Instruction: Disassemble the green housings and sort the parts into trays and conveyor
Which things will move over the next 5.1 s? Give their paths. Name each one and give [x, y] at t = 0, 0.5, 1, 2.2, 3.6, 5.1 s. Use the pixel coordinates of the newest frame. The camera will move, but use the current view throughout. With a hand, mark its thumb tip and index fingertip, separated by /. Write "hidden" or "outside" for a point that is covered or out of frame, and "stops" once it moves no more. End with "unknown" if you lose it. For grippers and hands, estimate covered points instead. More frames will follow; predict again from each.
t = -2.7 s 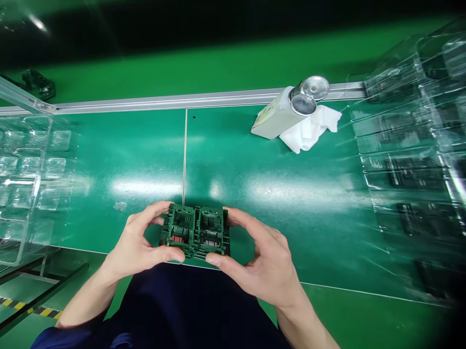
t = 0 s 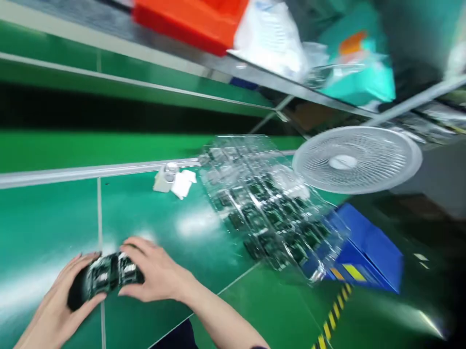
green plastic housing: [100, 275] [215, 191] [267, 142] hidden hidden hidden
green plastic housing: [129, 270] [233, 203] [278, 144] hidden hidden hidden
right hand: [118, 288]/[117, 246] [218, 204]/[228, 190] [260, 135]/[269, 136] [88, 206]/[74, 201] [100, 202]/[87, 206] [100, 203]/[85, 206]

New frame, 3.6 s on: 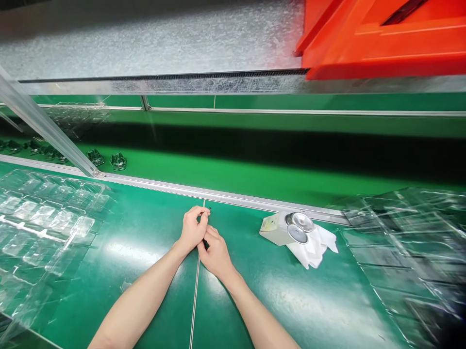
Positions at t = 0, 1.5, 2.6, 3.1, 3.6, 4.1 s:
right hand: [199, 234]/[189, 233] [199, 236]/[188, 232] [199, 237]/[188, 233] [198, 238]/[187, 233] [196, 243]/[188, 240] [196, 242]/[188, 240]

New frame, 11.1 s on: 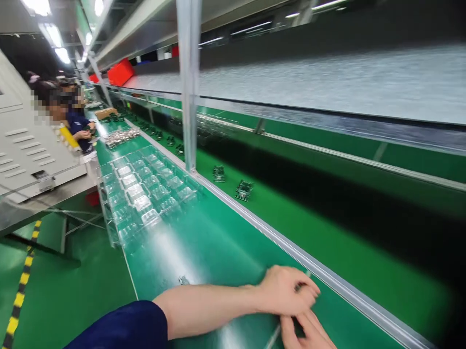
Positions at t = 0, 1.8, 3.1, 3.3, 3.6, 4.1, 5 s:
green plastic housing: [245, 190] [245, 190] outside outside outside outside outside
green plastic housing: [219, 174] hidden outside outside outside stops
left hand: [304, 285]/[315, 290] [267, 219]/[265, 210] outside outside outside outside outside

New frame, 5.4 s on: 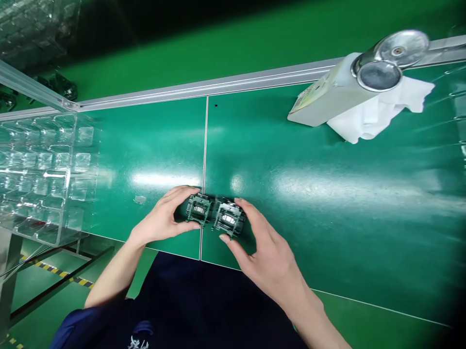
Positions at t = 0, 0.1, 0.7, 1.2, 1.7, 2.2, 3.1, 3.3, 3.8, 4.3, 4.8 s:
green plastic housing: [229, 218] [227, 218] [223, 217] [222, 217] [214, 236] [233, 233] [249, 233] [250, 232] [237, 244] [251, 223] [283, 247]
green plastic housing: [199, 209] [201, 210] [199, 209] [197, 213] [193, 221] [197, 223] [214, 226] [214, 226] [201, 235] [193, 204] [184, 216]
left hand: [201, 227]/[200, 188] [206, 229]/[205, 190] [197, 199]/[201, 198] [198, 232]/[195, 191] [192, 242]/[195, 198] [200, 248]/[197, 194] [208, 247]/[205, 201] [207, 247]/[203, 199] [202, 248]/[200, 203] [182, 218]/[201, 212] [161, 225]/[191, 261]
right hand: [228, 231]/[239, 196] [224, 230]/[235, 195] [219, 230]/[227, 195] [221, 228]/[230, 194] [215, 248]/[218, 221] [231, 247]/[244, 214] [246, 247]/[276, 213] [245, 247]/[275, 212] [235, 251]/[247, 210] [259, 246]/[243, 238] [278, 306]/[271, 312]

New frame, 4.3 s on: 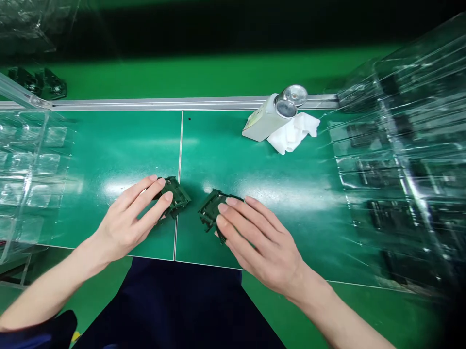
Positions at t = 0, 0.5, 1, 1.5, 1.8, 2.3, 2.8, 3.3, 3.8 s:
green plastic housing: [217, 211] [239, 228] [223, 215] [219, 193] [218, 192] [204, 222] [193, 251] [200, 259] [211, 249]
green plastic housing: [170, 197] [162, 208] [160, 201] [158, 180] [155, 183] [162, 189] [157, 188] stops
left hand: [160, 212]/[177, 200] [140, 219]/[167, 245] [160, 212]/[154, 184] [139, 170]/[163, 167] [135, 170]/[160, 169] [162, 202]/[157, 171] [175, 248]/[195, 219] [176, 258]/[205, 232] [161, 243]/[165, 204]
right hand: [223, 229]/[210, 220] [234, 268]/[230, 275] [219, 226]/[238, 202] [248, 181]/[232, 184] [245, 178]/[228, 179] [208, 232]/[205, 238] [204, 296]/[205, 274] [206, 266]/[193, 306] [211, 266]/[214, 267]

